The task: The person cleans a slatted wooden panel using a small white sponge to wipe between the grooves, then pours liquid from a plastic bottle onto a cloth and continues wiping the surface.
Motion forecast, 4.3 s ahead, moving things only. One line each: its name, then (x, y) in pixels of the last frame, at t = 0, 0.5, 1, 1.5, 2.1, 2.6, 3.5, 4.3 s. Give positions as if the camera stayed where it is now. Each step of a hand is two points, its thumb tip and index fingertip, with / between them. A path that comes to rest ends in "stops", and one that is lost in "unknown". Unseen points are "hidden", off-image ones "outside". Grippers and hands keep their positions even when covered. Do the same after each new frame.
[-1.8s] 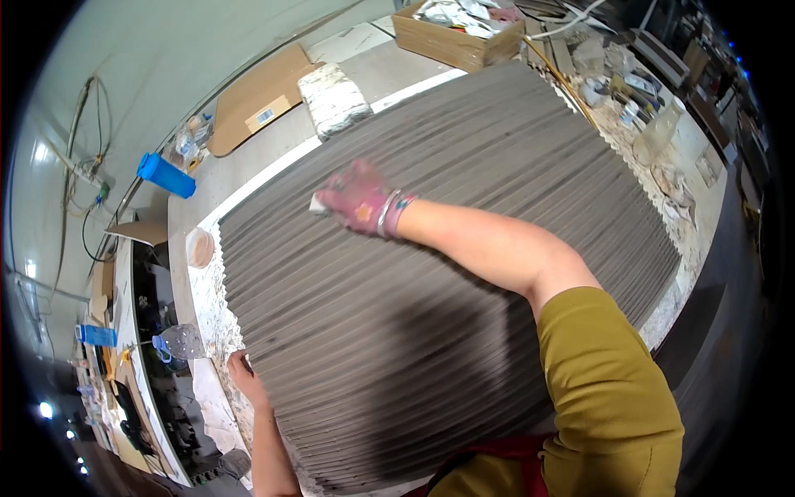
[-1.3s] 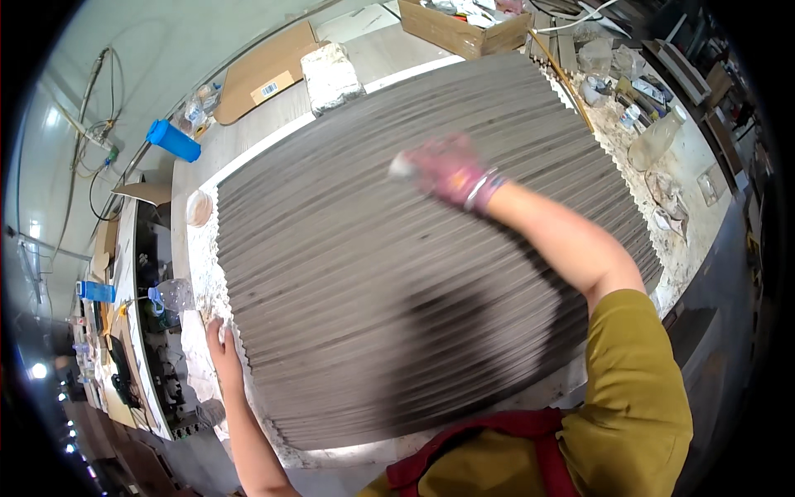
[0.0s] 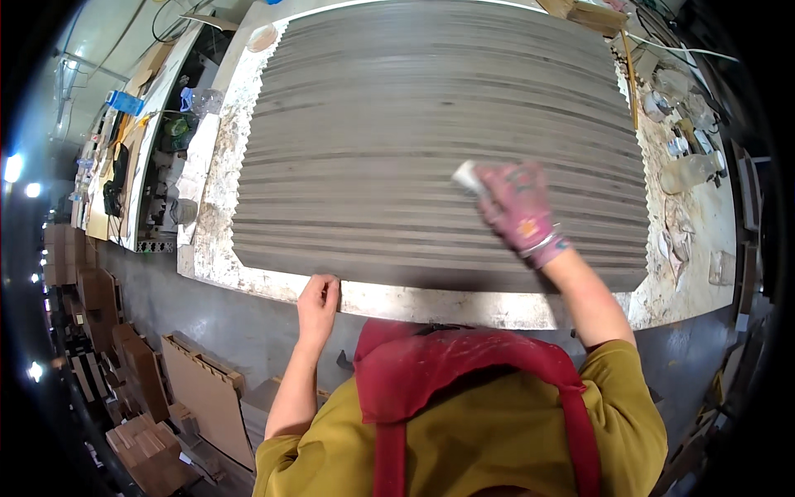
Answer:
small white sponge: (470, 176) (375, 141) (407, 128) (455, 119) (598, 140) (573, 203) (656, 237) (373, 246)
right hand: (487, 201)/(481, 170) (395, 156)/(389, 134) (430, 144)/(432, 120) (459, 139)/(464, 118) (593, 159)/(604, 142) (565, 229)/(581, 200) (650, 246)/(661, 244) (396, 271)/(383, 247)

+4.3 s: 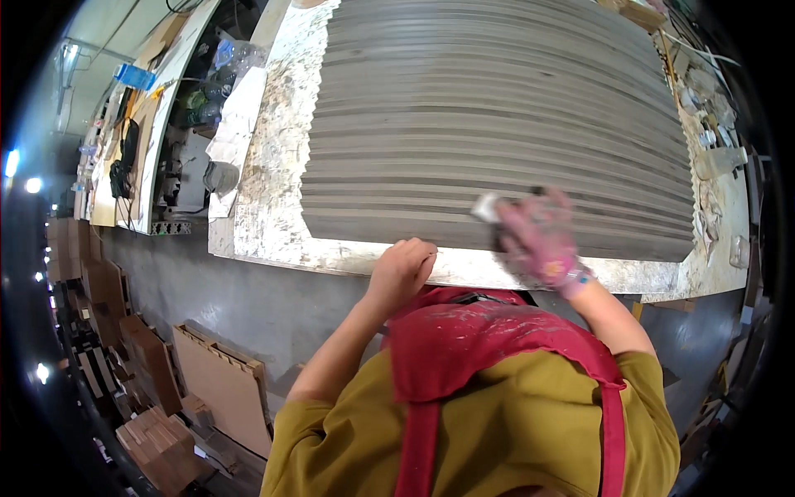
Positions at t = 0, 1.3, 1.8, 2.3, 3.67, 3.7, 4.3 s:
small white sponge: (487, 207) (380, 190) (346, 149) (439, 101) (312, 140) (312, 145) (271, 78)
left hand: (430, 259)/(430, 255) (356, 249)/(359, 245) (352, 251)/(352, 246) (327, 236)/(296, 203) (343, 234)/(314, 202) (342, 235)/(313, 203) (346, 238)/(320, 208)
right hand: (509, 234)/(502, 209) (432, 215)/(413, 192) (399, 186)/(391, 153) (491, 138)/(491, 106) (384, 160)/(370, 133) (377, 169)/(361, 144) (349, 100)/(335, 87)

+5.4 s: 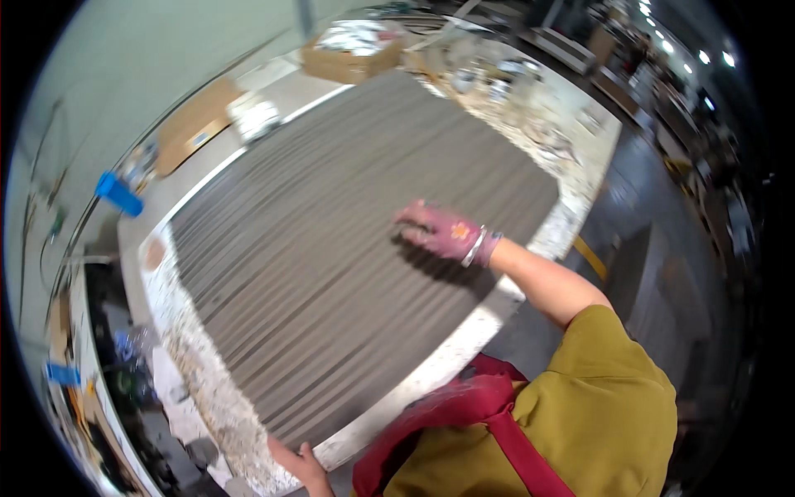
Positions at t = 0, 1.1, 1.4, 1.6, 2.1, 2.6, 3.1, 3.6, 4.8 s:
stained white cloth: (547, 139) (494, 199) (517, 208) (566, 172) (571, 173) (482, 232) (255, 455) (331, 369) (411, 262)
left hand: (304, 442)/(272, 435) (447, 340)/(445, 340) (445, 340)/(445, 337) (448, 336)/(447, 334) (468, 327)/(462, 326) (494, 271)/(483, 236) (269, 464)/(259, 460) (346, 397)/(346, 374) (436, 295)/(431, 265)
right hand: (407, 238)/(397, 221) (520, 208)/(508, 189) (521, 223)/(509, 208) (561, 163)/(556, 156) (578, 170)/(574, 164) (537, 203)/(524, 181) (523, 194)/(513, 178) (528, 176)/(523, 160) (527, 172)/(523, 157)

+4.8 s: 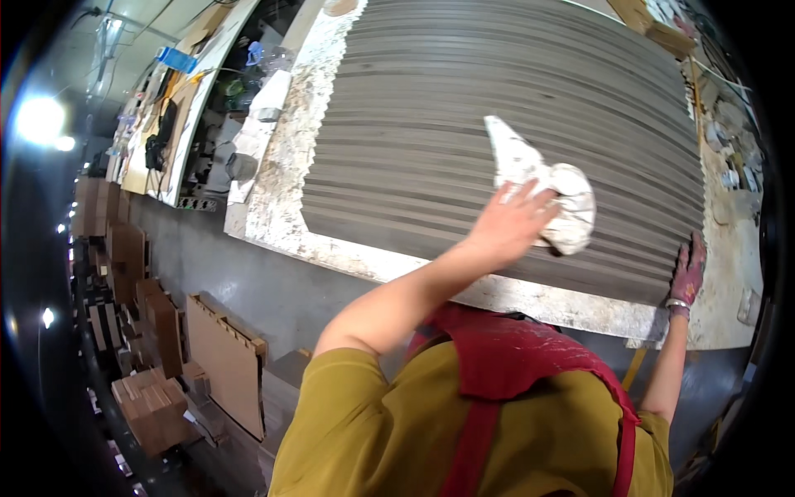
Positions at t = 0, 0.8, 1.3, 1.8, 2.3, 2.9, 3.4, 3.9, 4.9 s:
stained white cloth: (544, 186) (393, 153) (528, 160) (491, 149) (357, 120) (418, 174) (505, 183) (400, 126) (523, 163)
left hand: (533, 232)/(556, 207) (378, 188)/(378, 157) (526, 208)/(541, 182) (495, 193)/(508, 180) (347, 137)/(338, 129) (421, 209)/(428, 195) (510, 220)/(519, 212) (426, 150)/(432, 142) (518, 205)/(533, 193)

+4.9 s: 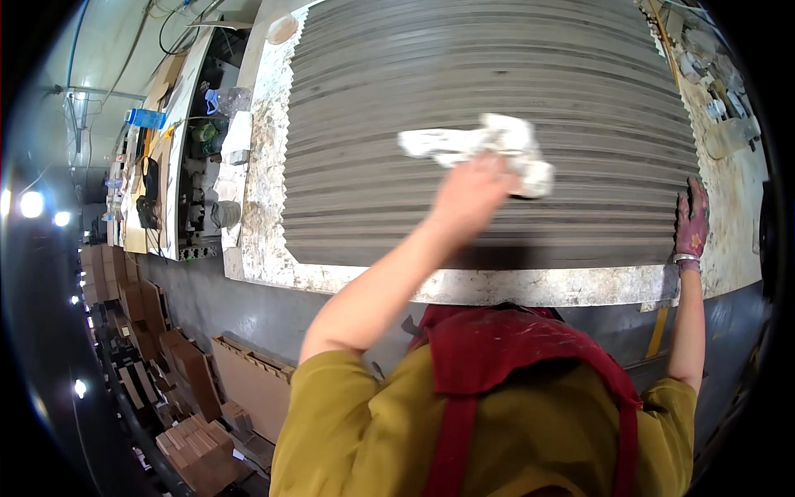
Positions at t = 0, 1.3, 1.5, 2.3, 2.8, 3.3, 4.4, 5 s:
stained white cloth: (491, 149) (463, 127) (407, 79) (452, 89) (582, 75) (701, 124) (638, 80) (680, 94)
left hand: (494, 193)/(508, 178) (483, 181)/(454, 102) (332, 120)/(309, 95) (343, 131)/(326, 111) (330, 135)/(317, 114) (335, 129)/(320, 109) stops
right hand: (685, 195)/(693, 177) (464, 126)/(463, 82) (369, 128)/(361, 90) (438, 141)/(430, 113) (564, 102)/(567, 76) (702, 126)/(703, 118) (646, 110)/(641, 94) (672, 110)/(672, 106)

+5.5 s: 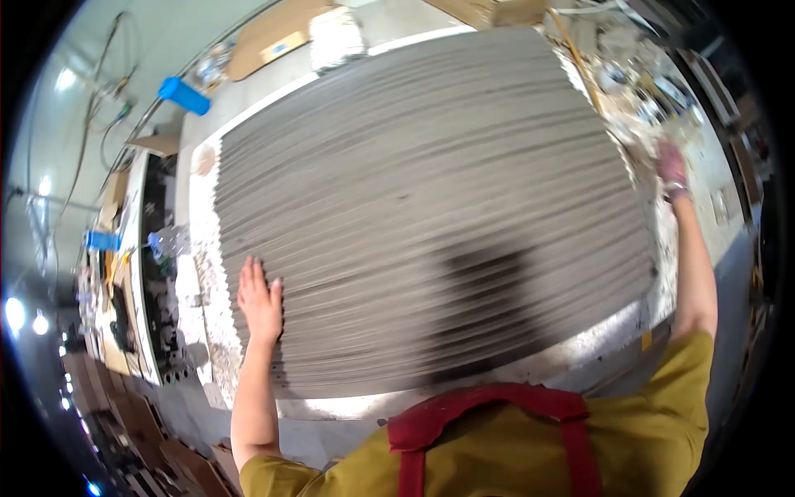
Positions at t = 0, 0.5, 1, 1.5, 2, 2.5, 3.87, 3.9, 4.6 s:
stained white cloth: (671, 132) (468, 163) (243, 236) (419, 117) (268, 141) (227, 170) (342, 108) (349, 106) (241, 126)
left hand: (276, 284)/(255, 262) (457, 175)/(444, 137) (262, 252)/(247, 240) (427, 177)/(419, 149) (313, 127)/(304, 124) (231, 179)/(222, 170) (347, 110)/(329, 89) (358, 114)/(341, 93) (228, 122)/(223, 120)
right hand: (653, 148)/(655, 136) (580, 143)/(553, 123) (566, 153)/(563, 127) (568, 149)/(570, 124) (571, 153)/(573, 127) (570, 151)/(571, 127) (575, 155)/(572, 127) stops

